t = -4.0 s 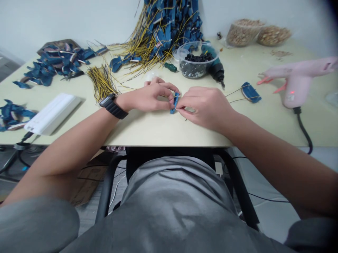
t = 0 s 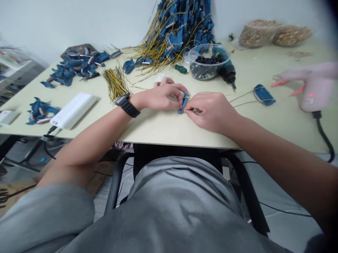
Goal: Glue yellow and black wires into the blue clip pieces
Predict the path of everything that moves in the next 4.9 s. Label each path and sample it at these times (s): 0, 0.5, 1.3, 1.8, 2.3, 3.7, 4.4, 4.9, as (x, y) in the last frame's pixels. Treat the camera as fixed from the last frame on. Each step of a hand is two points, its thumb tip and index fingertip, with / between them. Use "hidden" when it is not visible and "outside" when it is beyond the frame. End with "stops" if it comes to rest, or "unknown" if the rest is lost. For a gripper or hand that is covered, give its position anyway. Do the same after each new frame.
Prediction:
right hand: (187, 109)/(185, 116) (187, 107)/(184, 112) (187, 106)/(182, 110) (187, 107)/(182, 111) stops

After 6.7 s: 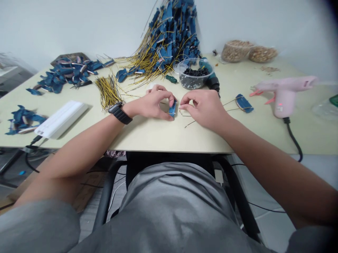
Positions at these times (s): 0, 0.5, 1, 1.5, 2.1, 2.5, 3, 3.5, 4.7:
blue clip piece with yellow and black wires: (173, 109) (175, 107) (191, 96) (201, 100) (168, 105) (160, 99) (160, 98) (165, 98) (166, 98)
left hand: (172, 123)/(170, 109) (176, 120)/(177, 97) (158, 58)/(153, 63) (154, 68)/(148, 69) (159, 100)/(168, 102) (152, 105)/(171, 101) (155, 104)/(167, 93) (159, 112)/(168, 92) (161, 109)/(170, 92)
right hand: (181, 106)/(180, 108) (177, 106)/(181, 110) (196, 96)/(197, 99) (199, 104)/(208, 103) (166, 108)/(173, 109) (160, 103)/(170, 105) (159, 94)/(162, 94) (161, 104)/(175, 110) (160, 104)/(172, 111)

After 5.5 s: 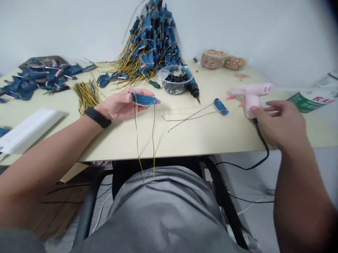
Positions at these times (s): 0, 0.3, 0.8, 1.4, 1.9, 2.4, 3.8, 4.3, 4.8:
blue clip piece with yellow and black wires: (144, 100) (146, 102) (146, 102) (146, 101) (153, 110) (156, 111) (161, 108) stops
pink hot glue gun: (252, 95) (251, 94) (217, 43) (205, 67) (251, 89) (245, 94) stops
left hand: (134, 98)/(149, 96) (137, 96)/(151, 98) (138, 107)/(149, 98) (138, 107)/(149, 99) (148, 125)/(158, 105) (153, 131)/(159, 106) (155, 137)/(165, 99) (157, 136)/(164, 102) (158, 134)/(165, 99)
right hand: (252, 112)/(262, 108) (239, 107)/(245, 109) (200, 74)/(200, 75) (192, 83)/(194, 83) (239, 99)/(239, 101) (246, 112)/(256, 114) (159, 103)/(164, 103) (161, 103)/(164, 103) (158, 104)/(163, 103)

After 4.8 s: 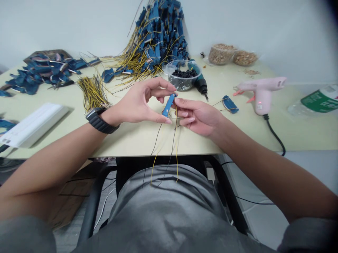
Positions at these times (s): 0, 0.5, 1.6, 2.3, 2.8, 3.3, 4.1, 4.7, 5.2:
blue clip piece with yellow and black wires: (169, 105) (169, 105) (154, 87) (149, 84) (149, 86) stops
pink hot glue gun: (263, 91) (263, 91) (263, 90) (207, 50) (199, 70) (197, 72) (198, 73) stops
left hand: (164, 132)/(173, 95) (164, 132)/(171, 98) (142, 95)/(154, 83) (142, 72)/(154, 83) (138, 67)/(158, 83) (142, 71)/(157, 84) (143, 70)/(157, 85) (144, 72)/(158, 84) (143, 74)/(158, 86)
right hand: (165, 100)/(170, 99) (165, 101)/(171, 100) (254, 111)/(264, 105) (192, 76)/(191, 77) (178, 90)/(187, 90) (179, 93)/(187, 95) (180, 95)/(187, 94) (184, 95)/(190, 95) (179, 95)/(193, 97)

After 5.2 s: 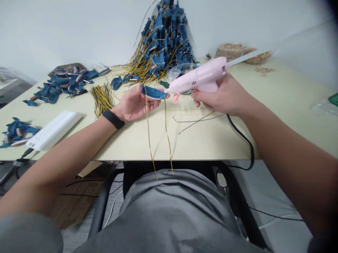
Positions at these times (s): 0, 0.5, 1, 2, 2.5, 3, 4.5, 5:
blue clip piece with yellow and black wires: (154, 93) (154, 93) (155, 94) (156, 95) (156, 95) (157, 96) (159, 99) (162, 101)
pink hot glue gun: (202, 77) (202, 78) (203, 77) (204, 77) (204, 78) (203, 79) (201, 78) (195, 83)
left hand: (148, 80)/(162, 91) (149, 81)/(162, 91) (147, 83)/(162, 91) (149, 85)/(163, 93) (148, 86)/(161, 93) (149, 86)/(161, 94) (152, 92)/(163, 95) (160, 97)/(166, 99)
right hand: (183, 98)/(198, 100) (191, 99)/(198, 101) (186, 99)/(198, 100) (193, 100)/(198, 99) (195, 100)/(199, 101) (192, 101)/(198, 101) (190, 101)/(196, 103) (186, 105)/(191, 107)

